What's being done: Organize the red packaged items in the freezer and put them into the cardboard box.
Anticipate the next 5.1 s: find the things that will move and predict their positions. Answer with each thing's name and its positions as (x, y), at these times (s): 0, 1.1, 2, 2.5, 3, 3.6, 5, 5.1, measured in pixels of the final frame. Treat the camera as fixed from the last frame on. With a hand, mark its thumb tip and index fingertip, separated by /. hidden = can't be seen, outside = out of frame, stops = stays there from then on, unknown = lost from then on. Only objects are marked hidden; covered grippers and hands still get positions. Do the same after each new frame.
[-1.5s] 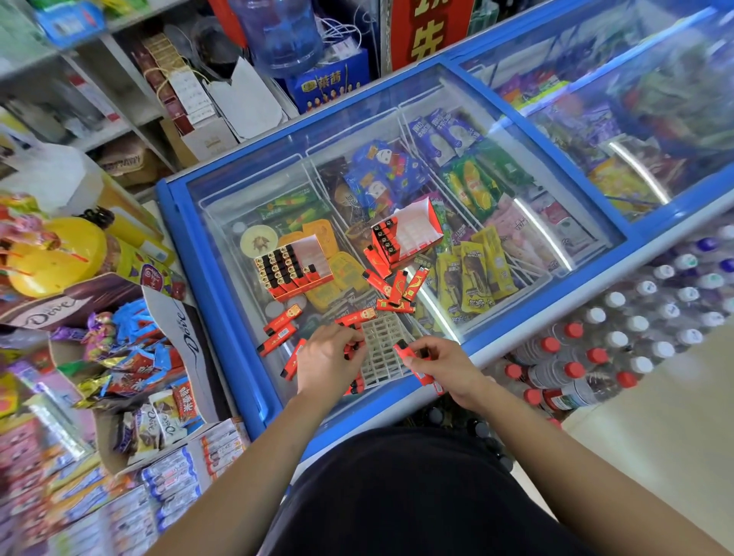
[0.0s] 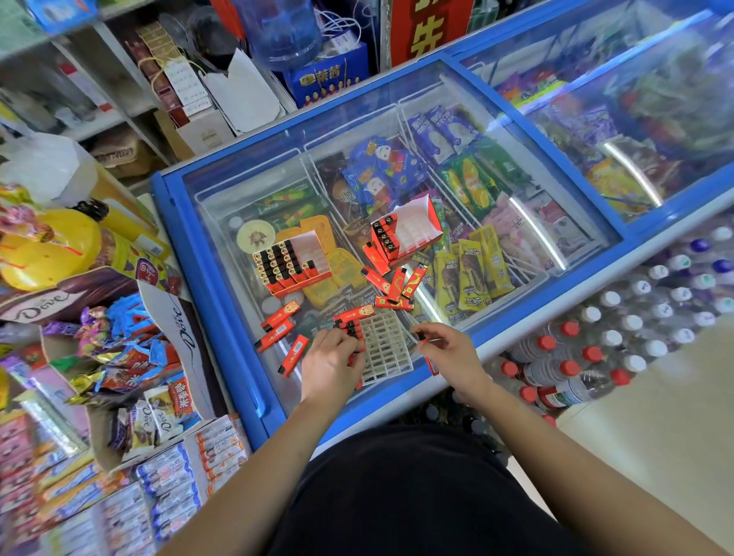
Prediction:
red lighter with black cap: (274, 335) (274, 335) (274, 335) (274, 335) (299, 349) (299, 346) (299, 385) (300, 384)
red lighter with black cap: (292, 354) (292, 354) (292, 354) (292, 354) (302, 354) (298, 350) (321, 385) (325, 385)
red lighter with black cap: (354, 314) (354, 314) (354, 314) (354, 314) (352, 315) (377, 304) (365, 348) hidden
red lighter with gold print: (429, 355) (342, 274) (295, 242) hidden hidden hidden hidden hidden
left hand: (354, 356)/(356, 353) (346, 357)/(347, 344) (280, 309)/(276, 272) (274, 335)/(266, 309) (303, 369)/(291, 347) (297, 360)/(298, 351) (313, 393)/(312, 377) (316, 392)/(317, 383)
right hand: (420, 344)/(414, 331) (349, 269)/(339, 260) (307, 246)/(301, 239) (355, 297)/(348, 282) (353, 321)/(351, 310) (373, 310)/(369, 302) (363, 350)/(367, 351) (365, 353)/(369, 350)

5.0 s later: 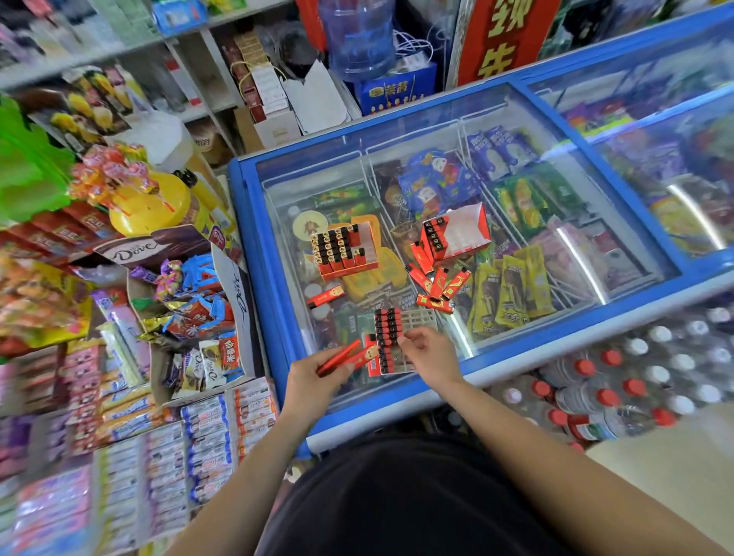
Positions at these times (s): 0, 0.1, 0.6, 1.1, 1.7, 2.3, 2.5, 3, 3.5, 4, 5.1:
red lighter with black cap: (338, 357) (340, 354) (404, 359) (414, 347) (399, 352) hidden hidden hidden hidden hidden hidden
red lighter with black cap: (359, 358) (364, 357) (369, 346) (362, 361) (369, 353) (396, 351) (397, 353) (394, 356) hidden hidden hidden
red lighter with white label: (373, 362) (373, 362) (373, 362) (373, 362) (373, 362) (373, 362) (373, 362) (373, 362) (373, 362) (373, 362) (365, 347)
red lighter with gold print: (438, 283) (438, 283) (438, 283) (438, 283) (438, 283) (438, 283) (438, 283) (438, 283) (449, 292) (459, 300) (473, 330)
red lighter with black cap: (435, 304) (435, 304) (435, 304) (435, 304) (435, 304) (435, 304) (435, 304) (435, 304) (435, 304) (448, 301) (461, 322)
left hand: (351, 364)/(352, 349) (354, 363)/(357, 354) (370, 356)/(378, 346) (362, 362)/(364, 363) (366, 359)/(370, 356) (391, 360)/(391, 346) (397, 354)/(399, 349) (400, 352)/(396, 359) (387, 374)/(393, 352) (372, 379)/(363, 335) (353, 341)/(358, 324)
right hand: (400, 337)/(403, 339) (402, 339)/(406, 337) (402, 368)/(402, 360) (406, 359)/(406, 349) (398, 356)/(402, 351) (429, 362)/(420, 350) (438, 373)/(434, 343) (440, 380)/(431, 351) (452, 317)/(428, 280) (455, 315)/(457, 301) (457, 335)/(462, 324)

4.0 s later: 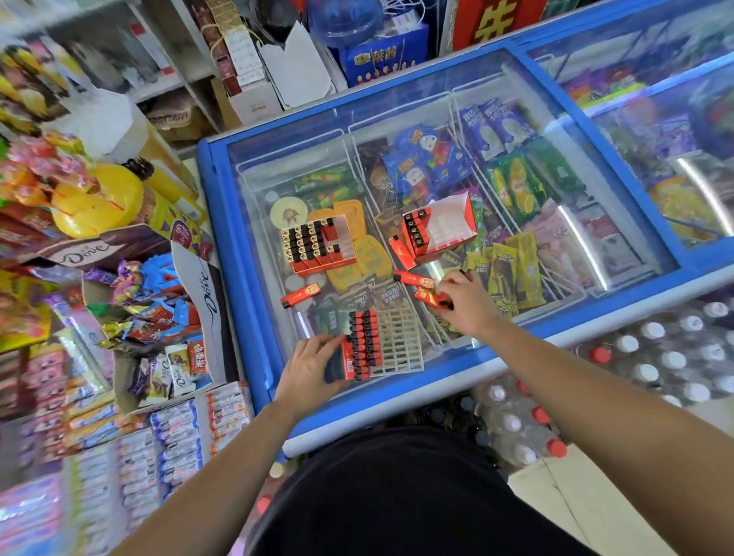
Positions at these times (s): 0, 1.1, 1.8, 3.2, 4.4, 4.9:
red lighter with white label: (347, 359) (334, 358) (372, 369) (369, 364) hidden hidden
red lighter with gold print: (442, 298) (453, 333) (464, 345) (454, 348) (337, 229) (333, 228)
red lighter with black cap: (430, 298) (442, 323) (444, 338) (442, 356) (351, 233) (345, 232)
left hand: (348, 383)/(339, 337) (322, 352)/(326, 334) (361, 380)/(377, 363) (371, 368)/(367, 374) (302, 317)/(299, 295) (299, 308)/(293, 305)
right hand: (436, 314)/(439, 299) (437, 338)/(441, 327) (442, 337)/(447, 342) (440, 340)/(431, 334) (342, 218)/(335, 221) (335, 223)/(330, 226)

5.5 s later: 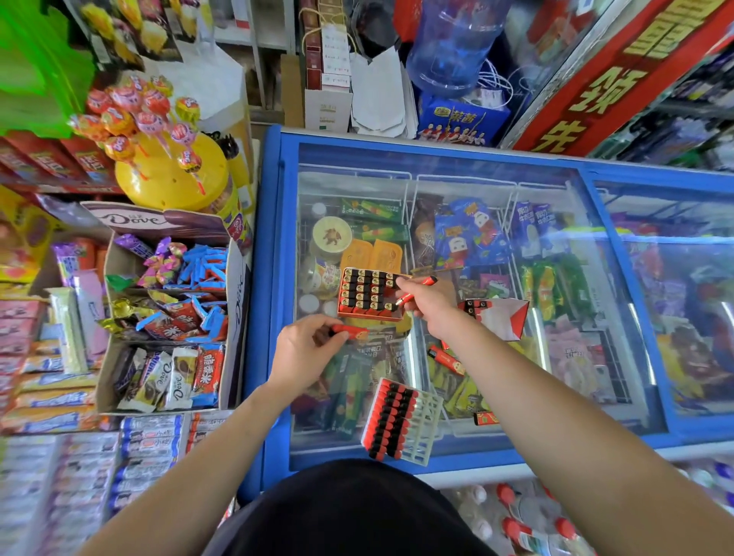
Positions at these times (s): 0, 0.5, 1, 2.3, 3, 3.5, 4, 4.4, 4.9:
white plastic grid tray: (403, 422) (403, 422) (403, 422) (403, 422) (402, 422) (405, 417) (408, 402) (407, 404) (412, 410)
red lighter with gold print: (349, 331) (361, 318) (367, 342) (348, 352) hidden hidden hidden hidden hidden
red lighter with black cap: (415, 291) (433, 304) (429, 318) hidden (445, 402) (422, 448) (420, 449) (408, 448) hidden
left hand: (344, 336)/(343, 330) (362, 321)/(360, 301) (360, 342)/(362, 328) (346, 358)/(346, 347) (399, 430)/(406, 377) (407, 456)/(419, 385) (402, 436)/(412, 372) (401, 436)/(412, 375) (419, 464)/(420, 375)
right hand: (396, 283)/(400, 286) (418, 319)/(422, 309) (433, 318)/(435, 306) (406, 308)/(399, 292) (438, 408)/(442, 402) (427, 457)/(434, 448) (419, 454)/(418, 448) (404, 451)/(403, 442) (430, 447)/(442, 424)

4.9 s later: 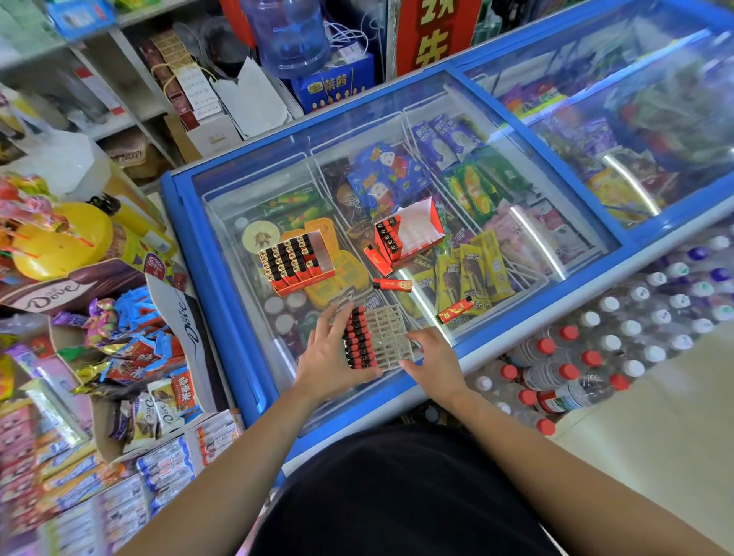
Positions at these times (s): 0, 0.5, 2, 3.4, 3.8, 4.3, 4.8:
white plastic grid tray: (377, 338) (364, 333) (317, 322) stops
red lighter with gold print: (392, 284) (392, 284) (380, 297) (365, 284) (368, 298) (373, 308) (361, 306)
red lighter with gold print: (455, 310) (455, 310) (390, 291) hidden hidden hidden hidden
red lighter with gold print: (377, 259) (377, 259) (377, 259) (371, 257) (384, 294) (379, 292) (318, 231)
left hand: (383, 371)/(353, 301) (364, 368)/(342, 301) (323, 352)/(288, 294) (320, 351)/(288, 296) (320, 352)/(288, 296) (320, 351)/(288, 296) (329, 353)/(285, 293)
right hand: (402, 359)/(406, 336) (441, 328)/(448, 320) (383, 293)/(384, 293) (353, 301)/(364, 256) (373, 307)/(376, 282) (373, 298)/(376, 293) (318, 236)/(312, 227)

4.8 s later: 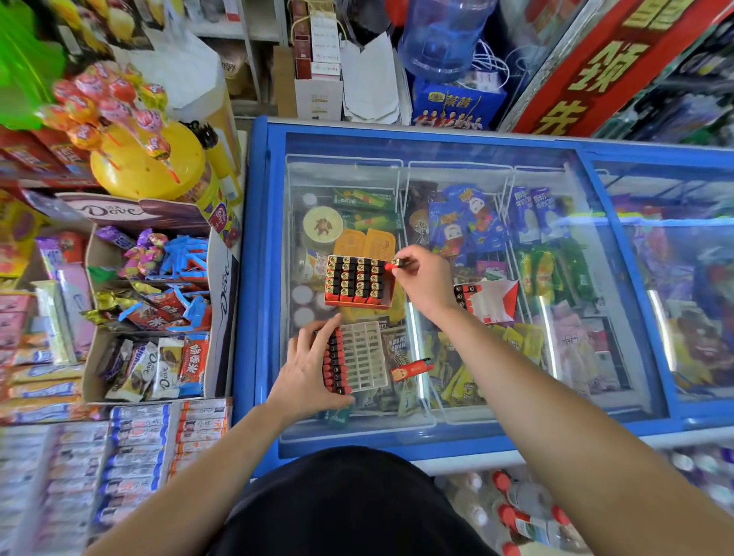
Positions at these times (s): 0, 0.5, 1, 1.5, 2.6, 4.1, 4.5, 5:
red lighter with gold print: (411, 369) (411, 369) (411, 369) (411, 369) (388, 354) hidden hidden hidden
left hand: (357, 400)/(340, 316) (354, 398)/(342, 320) (355, 396)/(334, 315) (357, 401)/(340, 328) (343, 392)/(332, 334) (335, 295)/(320, 278) (361, 330)/(335, 272) (341, 280)/(335, 273)
right hand: (396, 272)/(396, 259) (396, 274)/(395, 265) (396, 278)/(396, 268) (398, 278)/(408, 278) (392, 360)/(390, 348) (399, 314)/(405, 302) (374, 284)/(404, 272) (377, 281)/(394, 274)

